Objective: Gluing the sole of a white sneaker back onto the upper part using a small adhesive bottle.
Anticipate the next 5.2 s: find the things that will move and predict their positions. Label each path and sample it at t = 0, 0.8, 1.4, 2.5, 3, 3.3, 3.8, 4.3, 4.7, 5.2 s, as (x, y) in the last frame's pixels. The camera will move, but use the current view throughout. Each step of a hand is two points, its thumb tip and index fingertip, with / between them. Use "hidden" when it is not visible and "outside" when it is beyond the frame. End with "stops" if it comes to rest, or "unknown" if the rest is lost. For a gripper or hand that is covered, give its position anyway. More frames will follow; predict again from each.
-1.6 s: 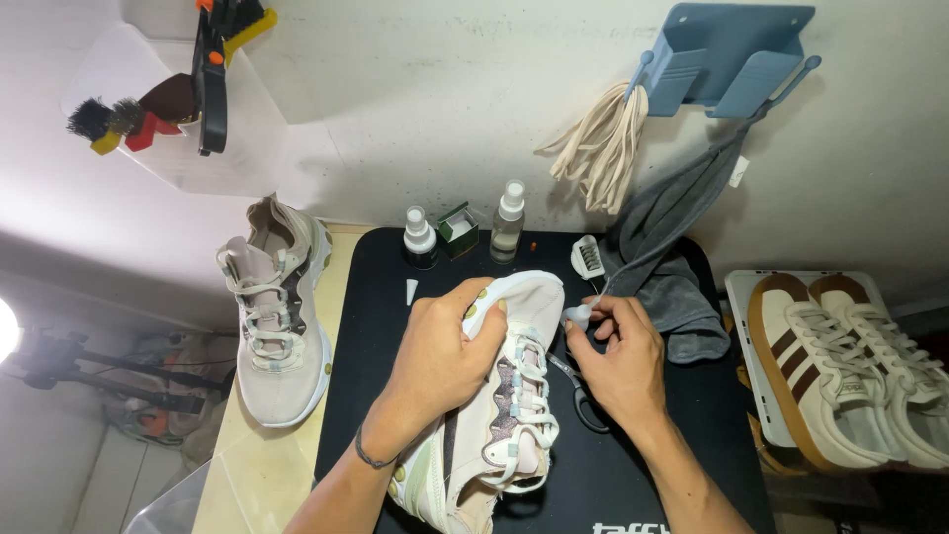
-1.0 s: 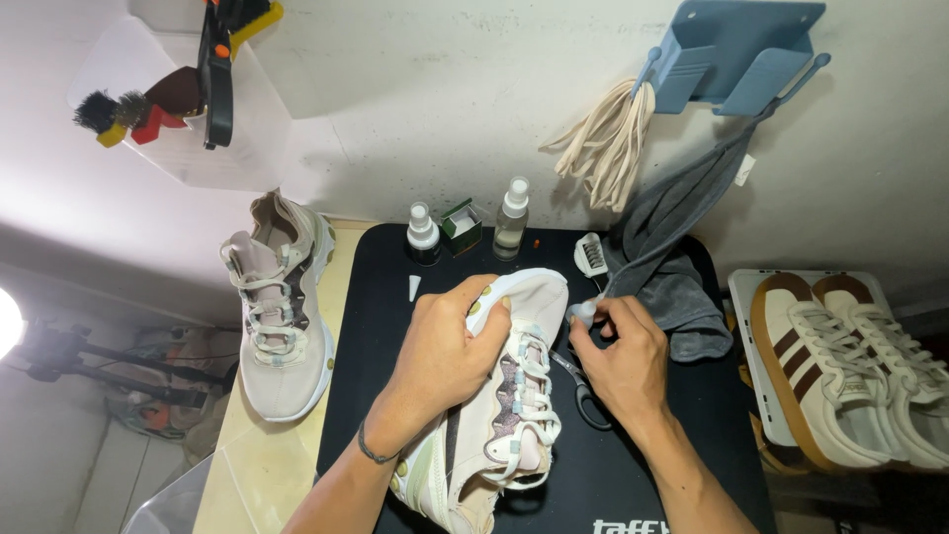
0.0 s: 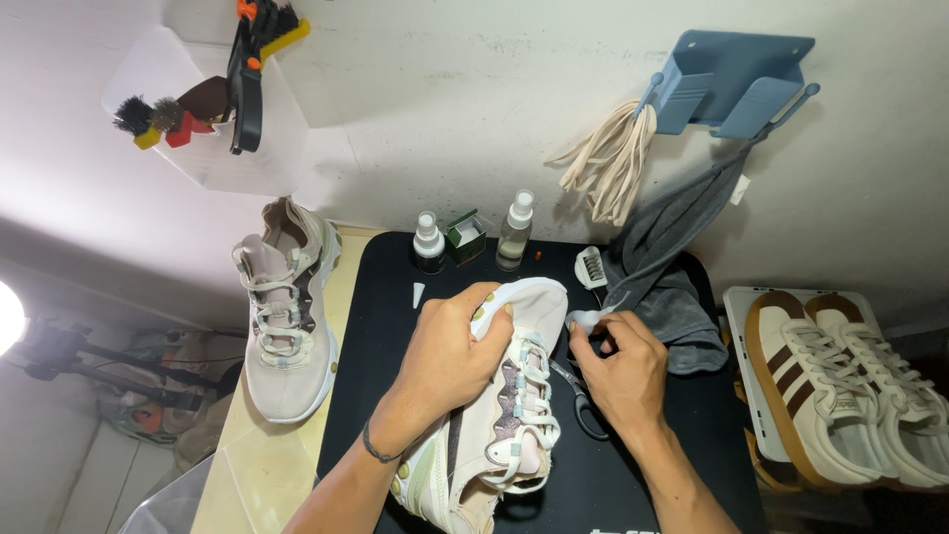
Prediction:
left hand: (501, 310)/(509, 298) (500, 308)/(508, 298) (501, 309)/(507, 296) (500, 309)/(505, 299) (501, 309)/(506, 298) (501, 310)/(506, 300) (505, 319)/(510, 306) (504, 315)/(509, 305) (503, 314)/(510, 305) (500, 310)/(501, 337)
right hand: (578, 322)/(586, 333) (571, 328)/(583, 344) (569, 329)/(583, 343) (576, 327)/(592, 354) (576, 325)/(593, 355) (573, 327)/(590, 355) (573, 332)/(585, 346) (569, 335)/(582, 333) (567, 336)/(584, 327) (560, 343)/(595, 342)

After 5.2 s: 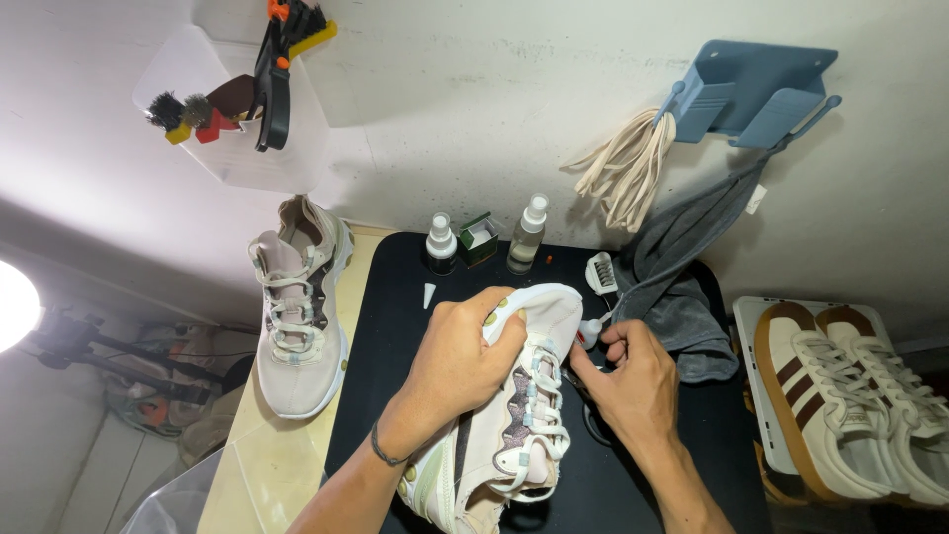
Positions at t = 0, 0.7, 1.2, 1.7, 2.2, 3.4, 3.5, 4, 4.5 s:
white and beige sneaker: (504, 411) (503, 394) (513, 392) (506, 390) (514, 400) (515, 399) (516, 397) (519, 395) (498, 344)
left hand: (515, 313)/(516, 339) (506, 301)/(522, 285) (502, 294)/(532, 273) (494, 280)/(555, 283) (520, 311)/(555, 278) (515, 300)/(544, 279) (516, 298)/(546, 282) (523, 302)/(557, 295) (488, 265)/(510, 243)
right hand: (571, 349)/(606, 348) (604, 331)/(622, 308) (540, 370)/(585, 286) (552, 389)/(592, 306) (542, 365)/(550, 369) (564, 386)/(564, 397) (564, 384)/(565, 399) (565, 353)/(558, 375) (571, 413)/(567, 438)

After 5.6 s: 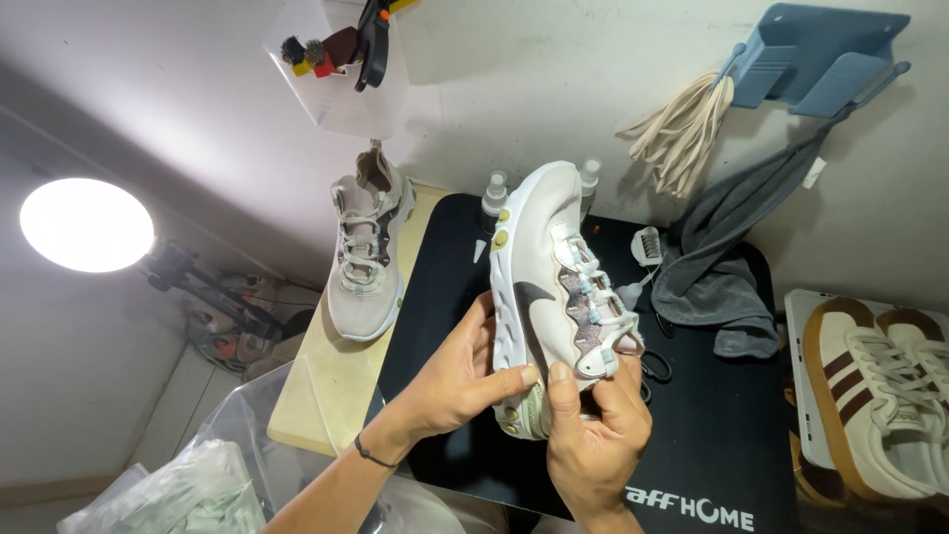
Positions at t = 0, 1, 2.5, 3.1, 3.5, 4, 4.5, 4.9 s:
white and beige sneaker: (552, 300) (504, 395) (524, 360) (520, 370) (523, 359) (548, 335) (524, 348) (525, 349)
left hand: (535, 373)/(523, 290) (479, 386)/(492, 375) (543, 301)/(501, 233) (526, 329)/(509, 243) (521, 324)/(496, 225) (556, 339)/(550, 326) (544, 328)/(536, 331) (564, 336)/(549, 338)
right hand: (562, 368)/(560, 381) (535, 387)/(542, 343) (555, 338)/(534, 334) (563, 320)/(565, 270) (571, 315)/(577, 274) (579, 322)/(595, 292) (568, 335)/(580, 296) (568, 340)/(589, 308)

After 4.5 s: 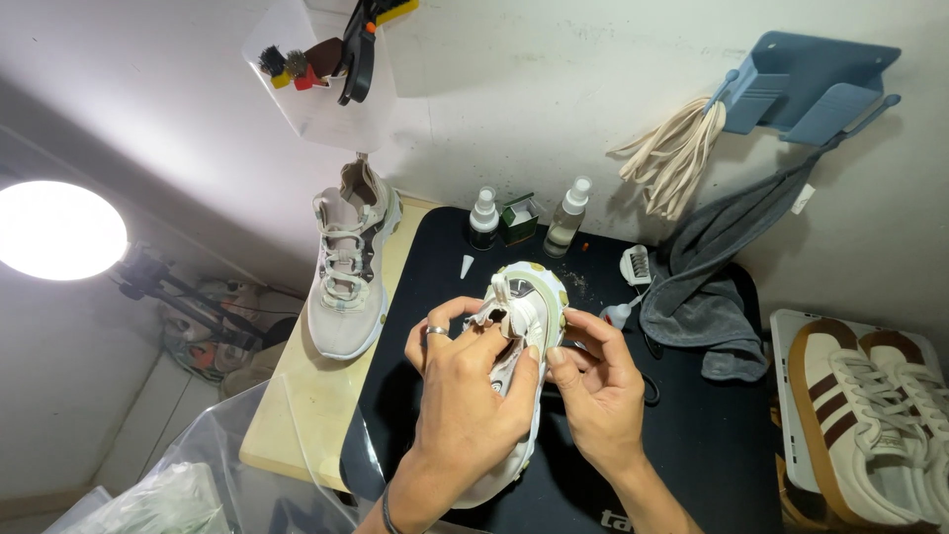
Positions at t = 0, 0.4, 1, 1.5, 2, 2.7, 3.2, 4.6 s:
white and beige sneaker: (507, 371) (508, 372) (517, 377) (527, 365) (538, 359) (492, 370) (474, 395) (478, 376)
left hand: (527, 352)/(519, 354) (548, 361)/(532, 362) (536, 348)/(536, 345) (543, 371)/(503, 399) (543, 379)/(516, 400) (531, 375)/(494, 392) (542, 376)/(521, 385) (529, 372)/(521, 382)
right hand: (553, 358)/(566, 316) (553, 363)/(575, 329) (545, 388)/(555, 308) (550, 390)/(581, 309) (542, 396)/(560, 330) (519, 401)/(503, 356) (521, 418)/(553, 331) (527, 405)/(568, 331)

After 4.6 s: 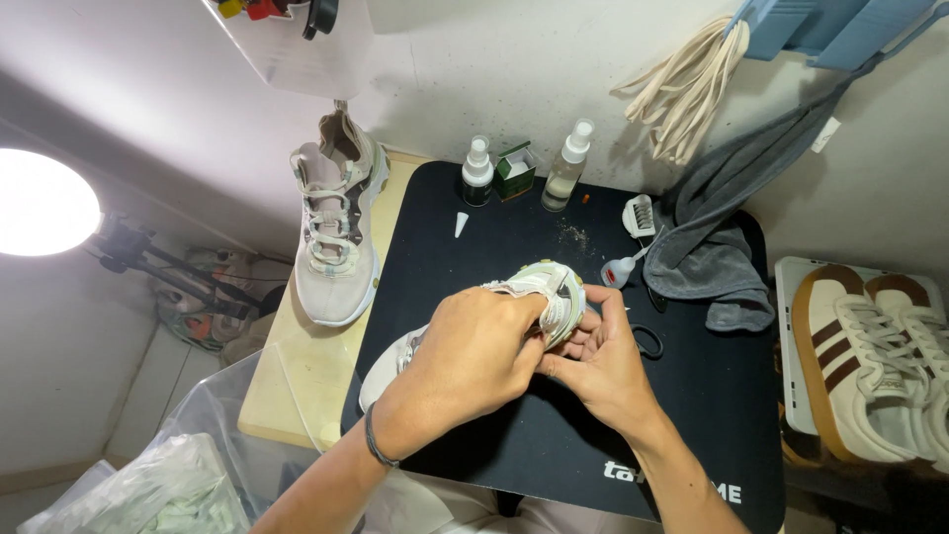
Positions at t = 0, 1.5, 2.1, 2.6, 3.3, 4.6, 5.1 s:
white and beige sneaker: (477, 338) (475, 357) (469, 356) (457, 356) (452, 343) (451, 346) (449, 351)
small glue bottle with long nozzle: (618, 270) (618, 270) (614, 270) (630, 288) (656, 326) (683, 299) (680, 305)
left hand: (531, 333)/(523, 344) (521, 326)/(514, 321) (533, 355)/(535, 342) (498, 325)/(494, 315) (492, 312)/(476, 288) (524, 333)/(513, 326) (528, 338)/(530, 332)
right hand: (528, 365)/(570, 288) (617, 301)/(668, 285) (606, 282)/(622, 272) (615, 296)/(627, 294) (662, 336)/(661, 320) (703, 302)/(681, 302) (702, 306)/(673, 305)

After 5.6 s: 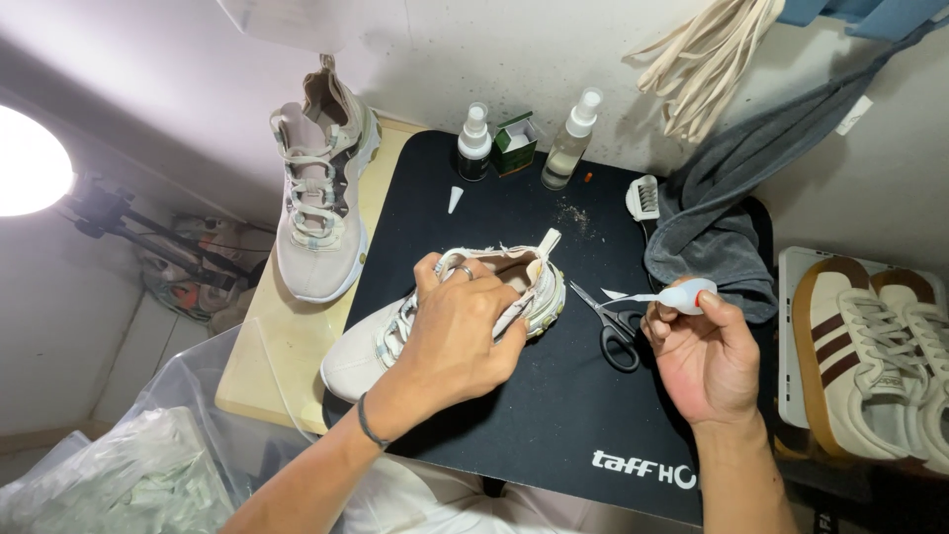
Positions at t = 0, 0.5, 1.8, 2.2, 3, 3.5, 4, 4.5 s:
white and beige sneaker: (442, 323) (440, 321) (435, 327) (434, 333) (442, 346) stops
small glue bottle with long nozzle: (685, 297) (682, 298) (677, 308) (677, 319) (678, 353) (678, 381) (676, 389) (672, 389)
left hand: (520, 325)/(512, 327) (510, 333)/(501, 338) (506, 340)/(507, 336) (501, 341)/(510, 337) (467, 397)/(504, 375) (471, 398)/(509, 373) (473, 404)/(506, 381) (477, 405)/(506, 379)
right hand: (706, 296)/(676, 294) (703, 297)/(676, 294) (688, 308)/(665, 299) (690, 318)/(665, 307) (683, 355)/(668, 341) (679, 386)/(676, 372) (676, 392)/(674, 388) (674, 394)/(672, 390)

